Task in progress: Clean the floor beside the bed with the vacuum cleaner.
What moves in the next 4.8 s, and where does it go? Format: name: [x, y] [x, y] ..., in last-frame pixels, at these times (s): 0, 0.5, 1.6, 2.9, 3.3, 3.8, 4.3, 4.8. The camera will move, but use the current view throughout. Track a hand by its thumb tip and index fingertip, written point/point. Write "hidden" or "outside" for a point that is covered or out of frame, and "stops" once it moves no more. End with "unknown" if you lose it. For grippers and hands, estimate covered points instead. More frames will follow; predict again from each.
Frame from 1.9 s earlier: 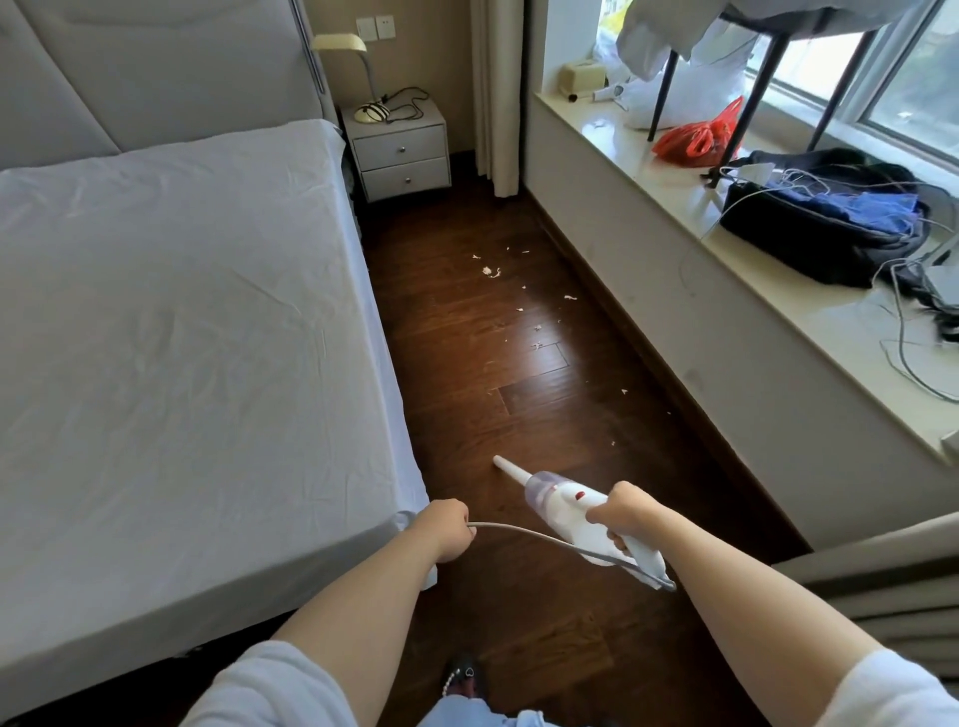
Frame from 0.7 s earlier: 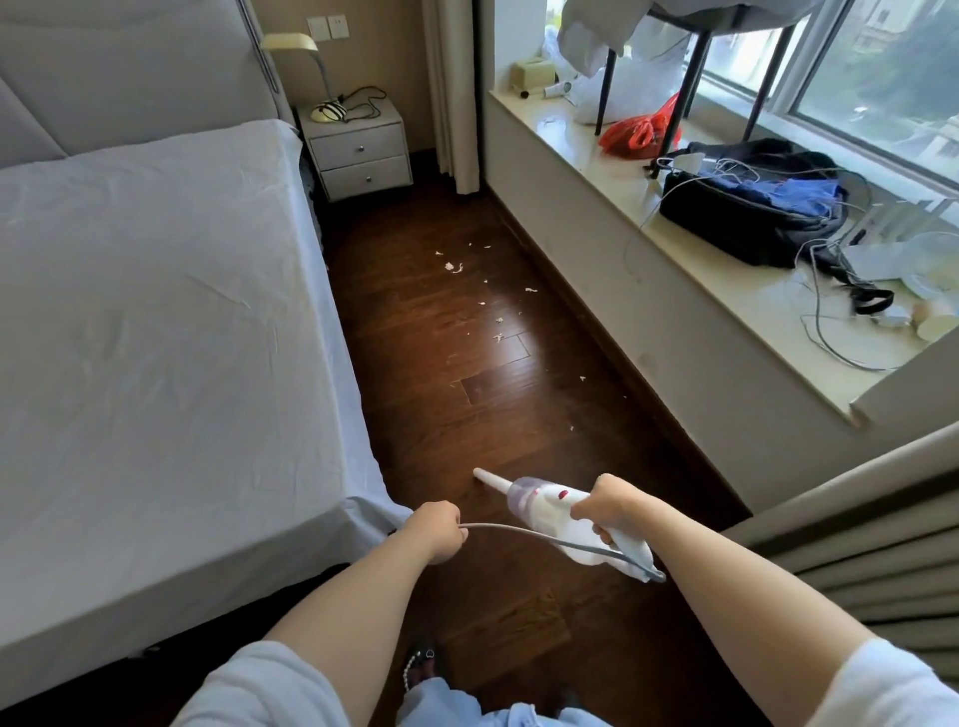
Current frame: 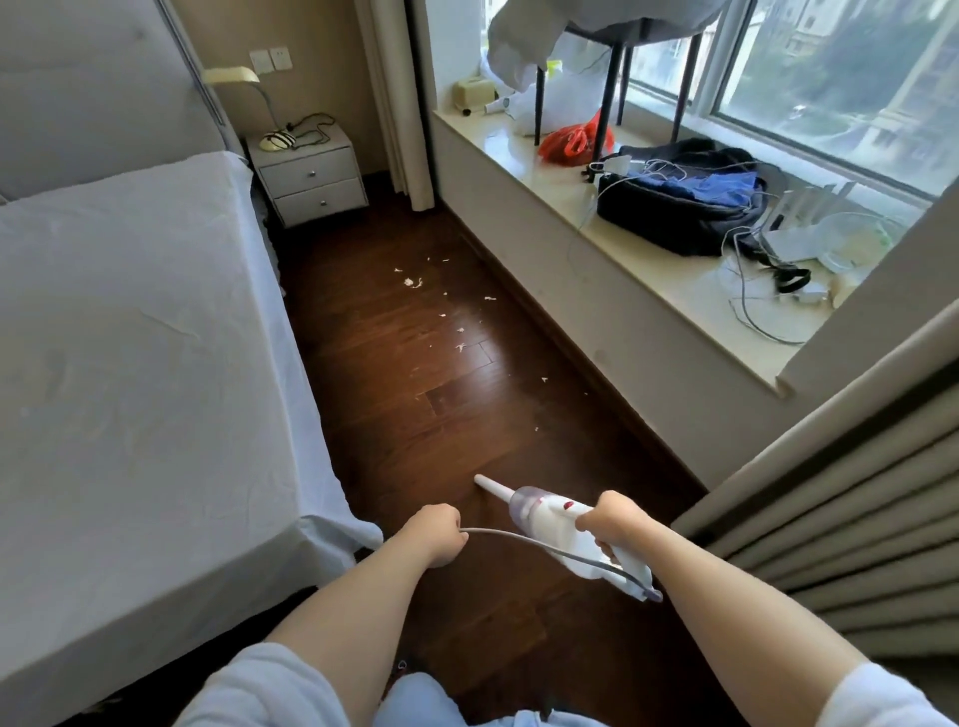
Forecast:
white handheld vacuum cleaner: [566, 529] [697, 532] [625, 387] [630, 343] [577, 334] [574, 341] [664, 327] [678, 333]
gray power cord: [557, 550] [631, 564] [608, 409] [614, 376] [578, 362] [578, 358] [645, 363] [669, 364]
left hand: [465, 527]/[459, 531] [539, 517]/[531, 519] [538, 391]/[531, 399] [539, 378]/[536, 384] [510, 366]/[505, 373] [511, 363]/[507, 370] [569, 373]/[564, 381] [599, 379]/[593, 386]
right hand: [580, 521]/[597, 522] [702, 530]/[713, 549] [641, 382]/[647, 391] [636, 344]/[648, 348] [584, 327]/[598, 329] [584, 328]/[594, 335] [666, 324]/[664, 333] [684, 320]/[692, 325]

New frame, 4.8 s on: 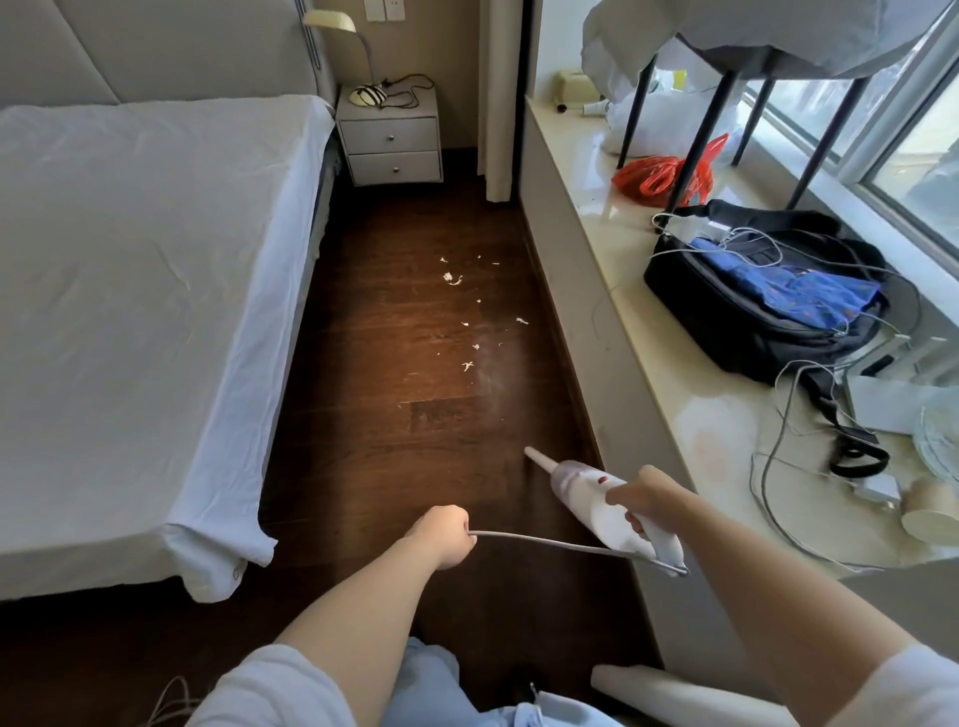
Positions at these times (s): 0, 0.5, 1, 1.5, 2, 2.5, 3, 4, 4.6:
white handheld vacuum cleaner: [602, 508] [490, 512] [519, 502] [626, 505] [545, 490] [371, 491] [428, 463] [506, 419] [404, 437]
gray power cord: [572, 546] [496, 536] [522, 522] [576, 545] [513, 529] [360, 519] [400, 490] [476, 446] [393, 453]
left hand: [472, 530]/[468, 532] [405, 531]/[400, 536] [428, 512]/[423, 517] [473, 524]/[467, 530] [411, 521]/[409, 523] [268, 510]/[264, 517] [313, 475]/[312, 481] [386, 434]/[384, 439] [305, 442]/[304, 449]
right hand: [615, 497]/[628, 503] [499, 498]/[519, 505] [531, 487]/[551, 486] [633, 500]/[631, 504] [553, 476]/[565, 486] [376, 488]/[401, 490] [435, 458]/[454, 462] [507, 406]/[524, 413] [409, 424]/[430, 430]

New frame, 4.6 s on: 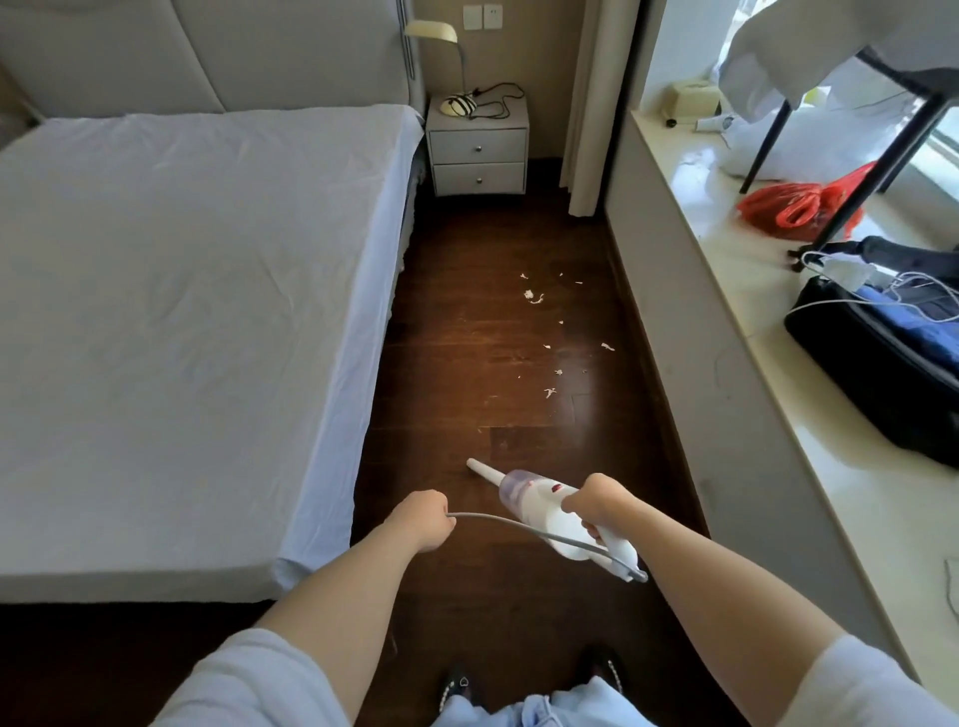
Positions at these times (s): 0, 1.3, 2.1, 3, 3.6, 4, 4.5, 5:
white handheld vacuum cleaner: [553, 513] [543, 526] [534, 461] [544, 450] [610, 443] [578, 445] [573, 455] [540, 479]
gray power cord: [547, 535] [535, 549] [517, 492] [526, 485] [577, 475] [559, 464] [557, 476] [530, 499]
left hand: [453, 513]/[448, 518] [444, 517]/[442, 519] [431, 483]/[427, 492] [439, 481]/[433, 489] [485, 456]/[480, 461] [470, 458]/[468, 463] [468, 464]/[464, 469] [442, 484]/[438, 488]
right hand: [563, 501]/[580, 505] [552, 517]/[569, 527] [544, 461]/[558, 464] [551, 448]/[558, 454] [620, 442]/[624, 449] [581, 424]/[597, 435] [584, 436]/[601, 443] [551, 464]/[572, 470]

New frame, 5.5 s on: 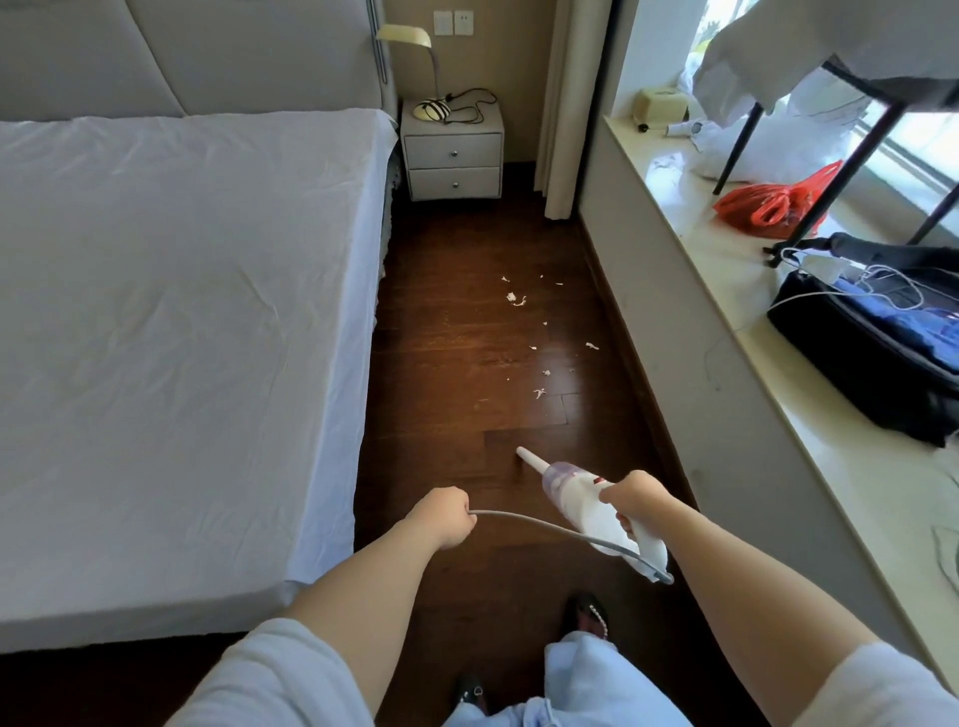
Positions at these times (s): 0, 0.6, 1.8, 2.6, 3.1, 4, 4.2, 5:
white handheld vacuum cleaner: [592, 507] [675, 516] [610, 492] [677, 413] [771, 408] [733, 407] [770, 410] [696, 425]
gray power cord: [566, 531] [627, 539] [597, 521] [662, 441] [730, 438] [719, 427] [734, 438] [668, 450]
left hand: [473, 510]/[468, 514] [525, 508]/[520, 510] [496, 502]/[489, 504] [584, 423]/[574, 429] [643, 410]/[634, 419] [634, 400]/[624, 407] [643, 406]/[633, 412] [577, 423]/[571, 428]
right hand: [601, 495]/[615, 504] [684, 509]/[692, 516] [624, 481]/[641, 489] [693, 414]/[697, 420] [778, 413]/[784, 412] [754, 390]/[759, 410] [786, 402]/[794, 419] [711, 411]/[728, 422]

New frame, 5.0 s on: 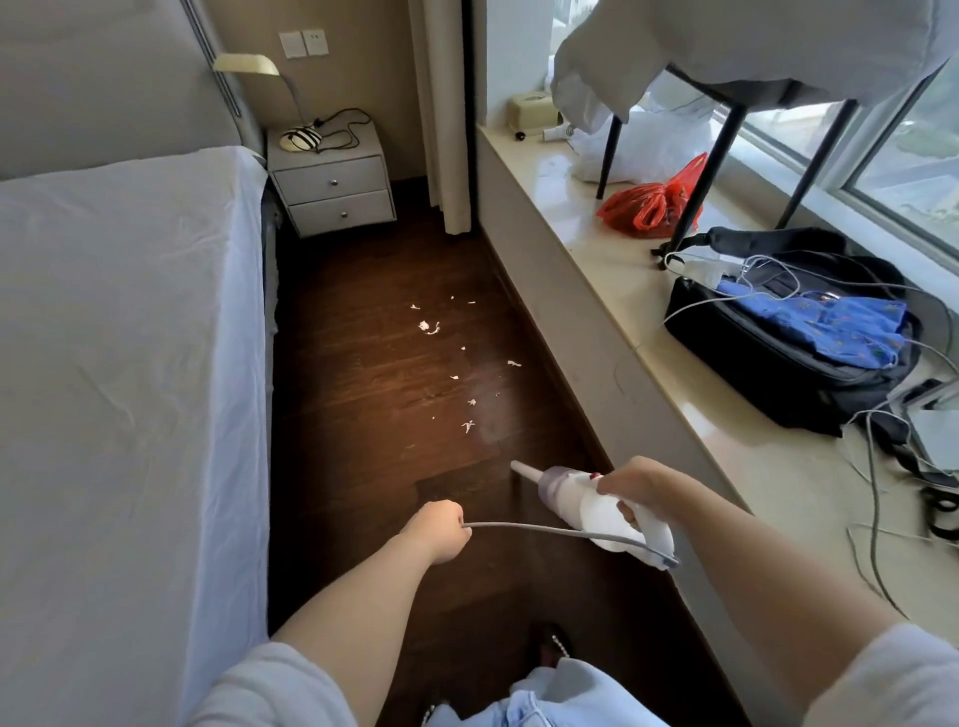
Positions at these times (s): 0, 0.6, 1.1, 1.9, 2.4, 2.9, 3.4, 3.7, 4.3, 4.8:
white handheld vacuum cleaner: [590, 507] [565, 539] [642, 526] [570, 482] [605, 461] [645, 452] [554, 449] [467, 460] [437, 455] [449, 439]
gray power cord: [569, 532] [555, 548] [591, 556] [548, 520] [593, 491] [610, 489] [541, 480] [462, 487] [429, 474] [442, 467]
left hand: [467, 523]/[463, 527] [455, 531]/[451, 533] [487, 525]/[484, 529] [455, 516]/[451, 520] [506, 491]/[502, 497] [518, 483]/[514, 489] [450, 482]/[447, 486] [376, 501]/[373, 511] [341, 500]/[339, 510] [354, 496]/[354, 503]
right hand: [604, 484]/[620, 501] [590, 515]/[606, 531] [659, 515]/[663, 533] [575, 461]/[588, 478] [618, 442]/[626, 458] [656, 438]/[659, 456] [560, 430]/[576, 443] [469, 441]/[489, 445] [440, 426]/[455, 441] [452, 419]/[467, 425]

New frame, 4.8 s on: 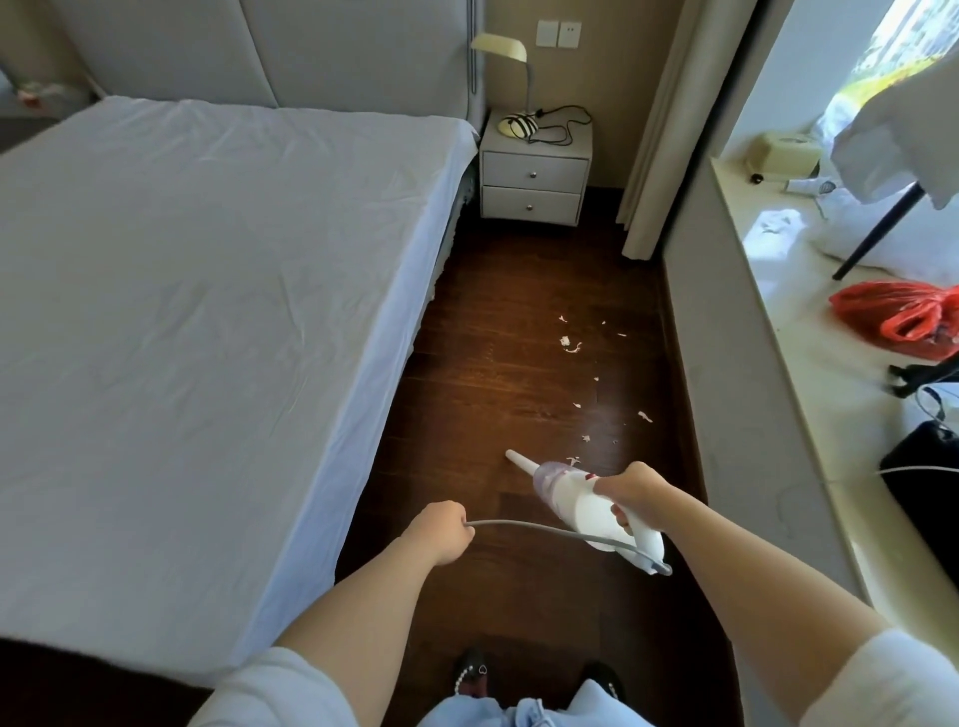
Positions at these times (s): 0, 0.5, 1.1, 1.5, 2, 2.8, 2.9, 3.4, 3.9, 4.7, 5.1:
white handheld vacuum cleaner: [583, 505] [488, 495] [602, 526] [662, 534] [560, 489] [597, 515] [641, 533] [732, 584] [663, 584] [820, 611] [744, 539]
gray power cord: [566, 534] [479, 531] [609, 541] [664, 550] [564, 527] [603, 534] [643, 554] [719, 609] [663, 608] [759, 629] [703, 560]
left hand: [470, 521]/[466, 526] [389, 544]/[384, 559] [510, 530]/[501, 537] [563, 538]/[554, 541] [471, 546]/[462, 558] [505, 511]/[497, 516] [540, 522]/[530, 525] [605, 576]/[594, 578] [560, 583]/[549, 587] [651, 561]/[640, 563] [607, 500]/[597, 505]
right hand: [595, 487]/[607, 498] [492, 476]/[511, 483] [629, 503]/[635, 507] [692, 513]/[714, 528] [566, 472]/[583, 471] [619, 496]/[636, 512] [666, 514]/[681, 537] [756, 561]/[777, 586] [686, 574]/[694, 580] [846, 604]/[844, 626] [767, 531]/[778, 558]

